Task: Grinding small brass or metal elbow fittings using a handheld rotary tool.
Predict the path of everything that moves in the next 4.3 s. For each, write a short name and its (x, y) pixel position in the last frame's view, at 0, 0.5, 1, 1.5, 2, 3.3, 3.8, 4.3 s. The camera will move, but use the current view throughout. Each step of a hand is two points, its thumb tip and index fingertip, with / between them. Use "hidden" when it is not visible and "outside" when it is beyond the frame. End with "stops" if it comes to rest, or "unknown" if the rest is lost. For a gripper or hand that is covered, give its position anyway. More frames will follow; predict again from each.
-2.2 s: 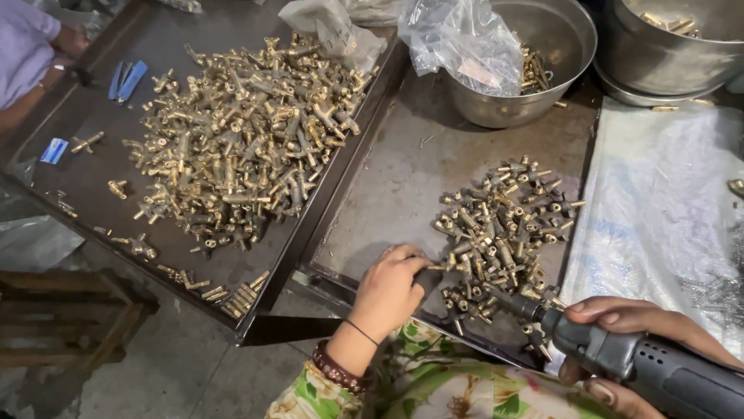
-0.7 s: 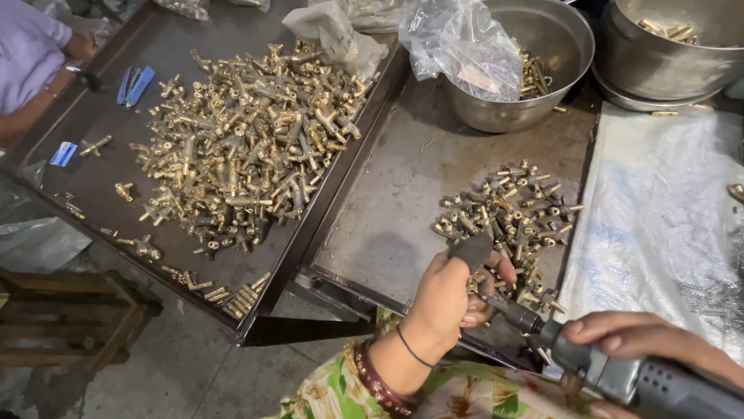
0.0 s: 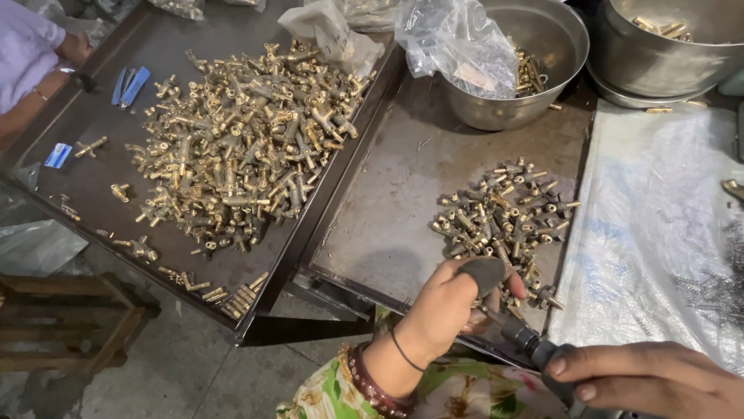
grey handheld rotary tool: (587, 390) (603, 387) (614, 374) (627, 363) (633, 353) (628, 331) (629, 335) (623, 350)
brass elbow fitting: hidden hidden (408, 212) (488, 286) (474, 283) hidden hidden hidden
brass elbow fitting: hidden hidden hidden hidden hidden (431, 230) (446, 270) (473, 281)
left hand: (498, 265)/(514, 293) (451, 200)/(457, 173) (405, 224)/(416, 207) (485, 252)/(500, 280) (464, 242)/(493, 267) (421, 243)/(426, 225) (451, 237)/(456, 239) (468, 242)/(489, 277)
right hand: (614, 409)/(590, 387) (629, 399)/(585, 367) (639, 382)/(600, 350) (587, 377)/(594, 328) (588, 373)/(605, 319) (595, 362)/(605, 304) (591, 357)/(603, 304) (587, 369)/(596, 314)

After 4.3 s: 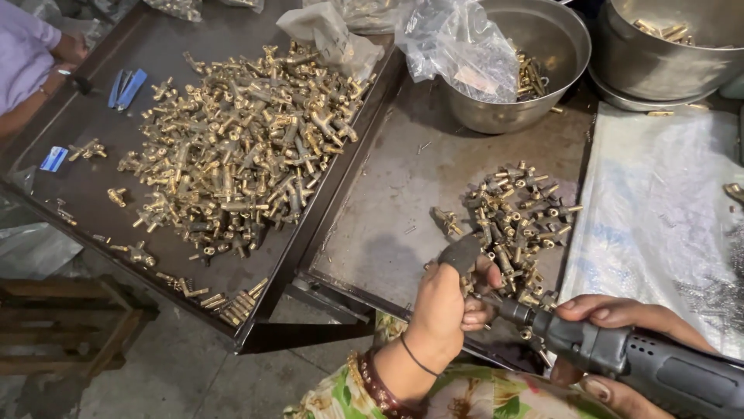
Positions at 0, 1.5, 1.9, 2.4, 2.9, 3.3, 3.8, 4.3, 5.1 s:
grey handheld rotary tool: (622, 353) (631, 355) (618, 353) (623, 362) (628, 374) (621, 374) (639, 362) (635, 373) (635, 379)
brass elbow fitting: (449, 222) (434, 204) (470, 286) (470, 282) (474, 295) (473, 301) (468, 293) stops
left hand: (466, 244)/(487, 280) (428, 218)/(447, 191) (472, 247)/(486, 282) (465, 237)/(493, 274) (471, 263)/(495, 274) (472, 256)/(498, 276) (467, 249)/(494, 274) (470, 254)/(498, 272) (464, 247)/(494, 271)
right hand: (586, 372)/(594, 317) (592, 372)/(603, 320) (582, 370)/(589, 318) (584, 378)/(597, 325) (586, 379)/(597, 333) (580, 384)/(586, 335) (600, 387)/(610, 324) (592, 388)/(609, 332) (605, 390)/(616, 337)

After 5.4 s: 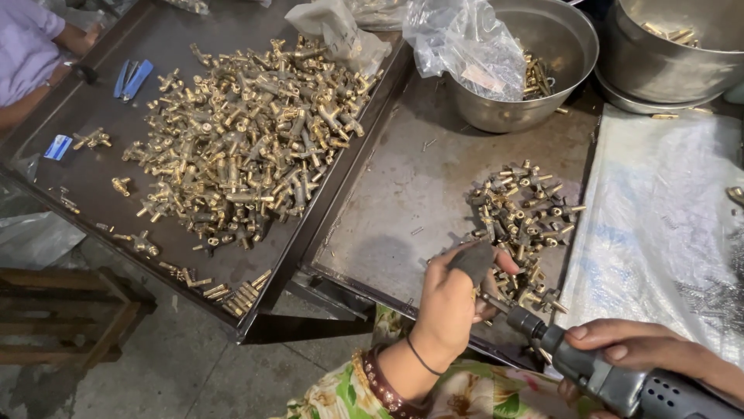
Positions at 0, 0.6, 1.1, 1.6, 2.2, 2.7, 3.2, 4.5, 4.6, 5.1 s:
grey handheld rotary tool: (637, 390) (638, 392) (625, 396) (615, 381) (634, 367) (637, 376) (652, 337) (626, 349) (628, 347) (654, 344)
brass elbow fitting: hidden hidden hidden hidden (469, 287) (476, 286) (476, 303) hidden hidden hidden
left hand: (481, 249)/(507, 270) (474, 266)/(502, 266) (478, 254)/(503, 270) (433, 263)/(440, 226) (479, 258)/(476, 283) (470, 242)/(508, 278) (467, 264)/(498, 254) (463, 252)/(480, 227) (458, 253)/(476, 231) (483, 249)/(487, 273)
right hand: (614, 393)/(619, 345) (649, 385)/(613, 353) (644, 409)/(599, 363) (581, 392)/(588, 344) (588, 384)/(606, 331) (591, 386)/(607, 338) (638, 371)/(621, 305) (600, 381)/(594, 321) (608, 381)/(598, 321) (618, 371)/(627, 311)

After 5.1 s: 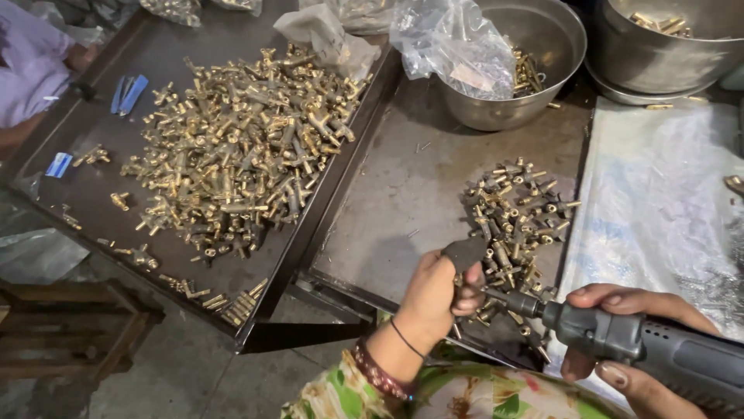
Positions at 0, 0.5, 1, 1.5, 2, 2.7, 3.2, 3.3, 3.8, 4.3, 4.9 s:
grey handheld rotary tool: (637, 339) (632, 345) (638, 339) (644, 338) (646, 328) (669, 353) (612, 413) outside outside outside (625, 418)
brass elbow fitting: (463, 283) (466, 287) (473, 298) hidden hidden hidden hidden hidden hidden hidden hidden
brass elbow fitting: hidden hidden hidden hidden (436, 212) (490, 287) (493, 312) (493, 313) (493, 317) (498, 317) (311, 155)
left hand: (470, 250)/(475, 274) (457, 242)/(486, 275) (462, 257)/(488, 266) (455, 197)/(460, 161) (431, 190)/(445, 193) (490, 242)/(513, 278) (518, 286)/(530, 315) (520, 290)/(532, 319) (523, 287)/(537, 327) (529, 287)/(542, 326) (341, 173)/(373, 148)
right hand: (604, 367)/(610, 306) (597, 372)/(603, 311) (612, 370)/(604, 305) (610, 368)/(615, 308) (614, 359)/(618, 302) (629, 379)/(638, 318) (629, 413)/(612, 399) outside/(621, 417) outside outside (645, 403)/(607, 389)

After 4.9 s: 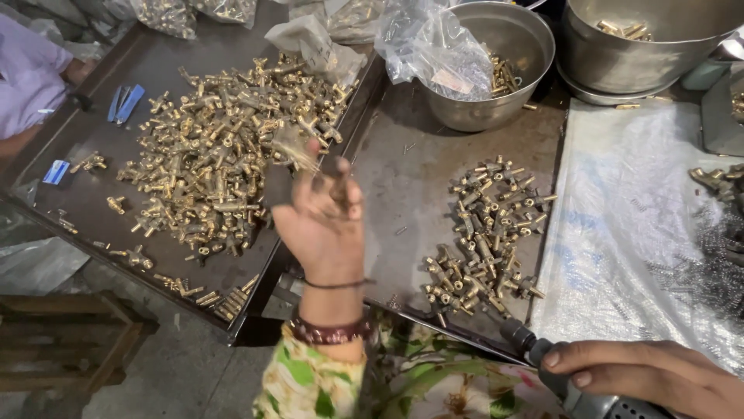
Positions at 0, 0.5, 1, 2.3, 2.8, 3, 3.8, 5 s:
grey handheld rotary tool: (599, 402) (590, 394) (616, 364) (655, 356) (649, 347) (639, 342) (627, 358) (636, 352)
brass elbow fitting: hidden hidden (466, 280) (408, 233) (243, 251) (166, 260) stops
brass elbow fitting: hidden hidden hidden hidden hidden (434, 258) (468, 281) hidden
left hand: (326, 171)/(356, 148) (455, 229)/(458, 212) (469, 249)/(475, 267) (382, 214)/(416, 198) (433, 264)/(457, 252) (450, 241)/(462, 241) (464, 238)/(497, 276) (418, 265)/(442, 242)
right hand: (617, 386)/(582, 375) (616, 390)/(572, 374) (581, 380)/(586, 332) (610, 375)/(628, 315) (602, 368)/(616, 310) (594, 366)/(603, 309) (587, 374)/(594, 324) (594, 372)/(610, 315)

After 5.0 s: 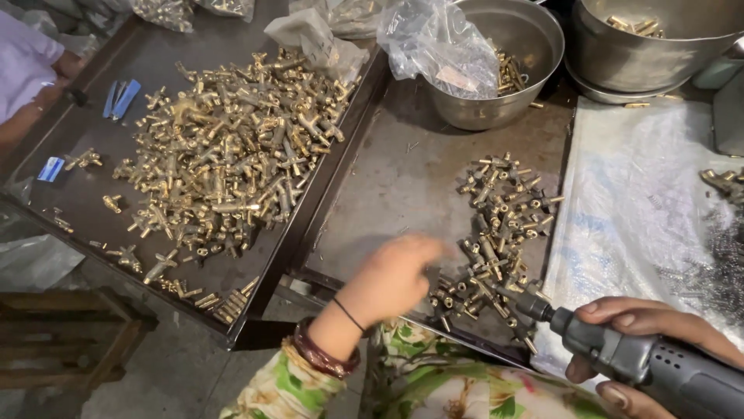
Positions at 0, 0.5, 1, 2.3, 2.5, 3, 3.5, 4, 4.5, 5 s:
grey handheld rotary tool: (645, 360) (619, 359) (613, 363) (586, 402) (621, 394) (633, 368) (611, 387) (563, 393) (638, 384) (636, 391)
brass elbow fitting: hidden (454, 285) (465, 283) (476, 303) (469, 293) (465, 292) (467, 294) (472, 306) (466, 293) (469, 301)
left hand: (420, 265)/(445, 242) (464, 265)/(466, 268) (462, 248)/(482, 284) (482, 268)/(499, 292) (473, 259)/(493, 286) (467, 251)/(494, 283) (471, 251)/(493, 278) (484, 275)/(506, 291) (475, 257)/(499, 290) (469, 277)/(500, 275)
right hand: (601, 378)/(619, 320) (580, 374)/(588, 324) (571, 378)/(578, 329) (595, 391)/(566, 379) (620, 396)/(602, 367) (593, 382)/(606, 329) (612, 387)/(594, 354) (576, 415)/(568, 398) (646, 373)/(618, 359) (684, 354)/(656, 336)

